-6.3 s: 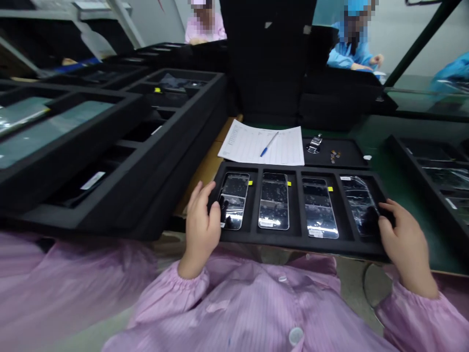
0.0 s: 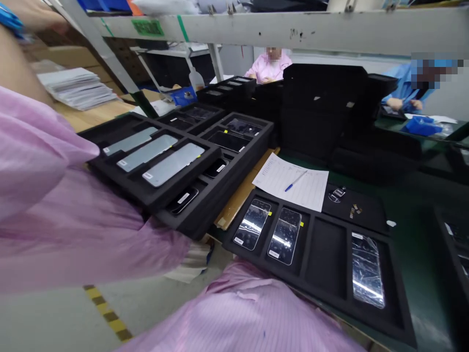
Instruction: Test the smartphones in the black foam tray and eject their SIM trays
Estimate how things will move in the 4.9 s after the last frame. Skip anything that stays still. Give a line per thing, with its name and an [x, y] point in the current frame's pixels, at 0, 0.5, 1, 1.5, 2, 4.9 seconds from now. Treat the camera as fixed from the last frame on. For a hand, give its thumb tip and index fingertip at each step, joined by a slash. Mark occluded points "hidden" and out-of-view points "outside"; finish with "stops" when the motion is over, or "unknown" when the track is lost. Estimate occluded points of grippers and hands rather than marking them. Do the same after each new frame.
stack of black foam trays: [205, 171] [205, 171] [205, 171] [205, 171] [205, 171] [191, 173]

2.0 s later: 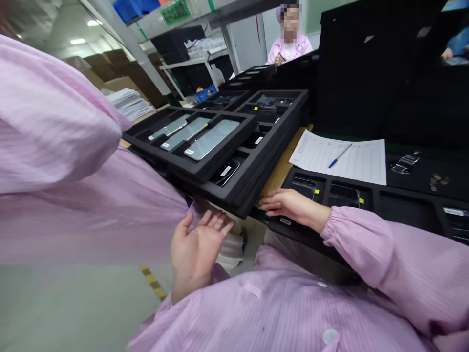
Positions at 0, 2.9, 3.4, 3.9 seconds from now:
stack of black foam trays: [238, 156] [228, 147] [228, 145] [231, 150]
left hand: [198, 213]/[212, 205] [199, 176]/[221, 171] stops

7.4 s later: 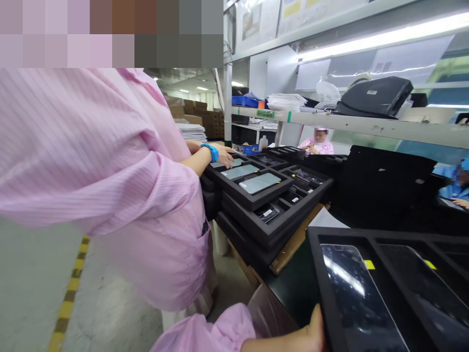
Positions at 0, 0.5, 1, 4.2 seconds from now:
black foam tray of dark-screen phones: hidden hidden [322, 241] [294, 192]

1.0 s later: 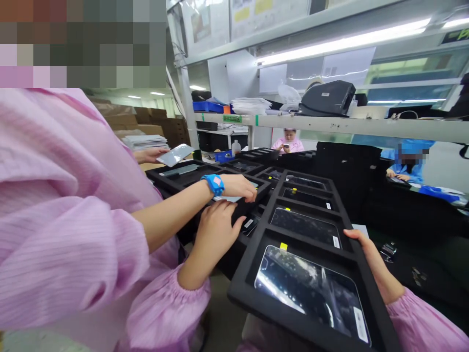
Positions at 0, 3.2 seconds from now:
black foam tray of dark-screen phones: [306, 240] [273, 198]
left hand: [240, 215]/[241, 204] [192, 208]/[201, 210]
right hand: [339, 233]/[329, 226] [325, 303]/[307, 270]

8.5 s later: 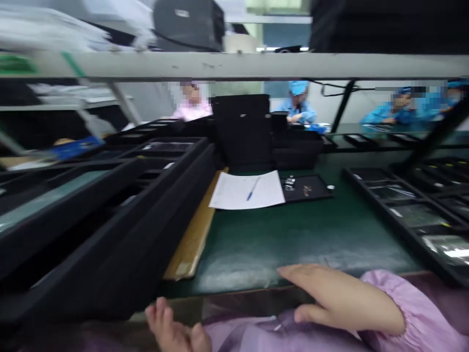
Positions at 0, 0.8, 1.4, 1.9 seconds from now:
right hand: [297, 319]/[277, 278] [289, 181]/[290, 176] [313, 176]/[303, 163] outside

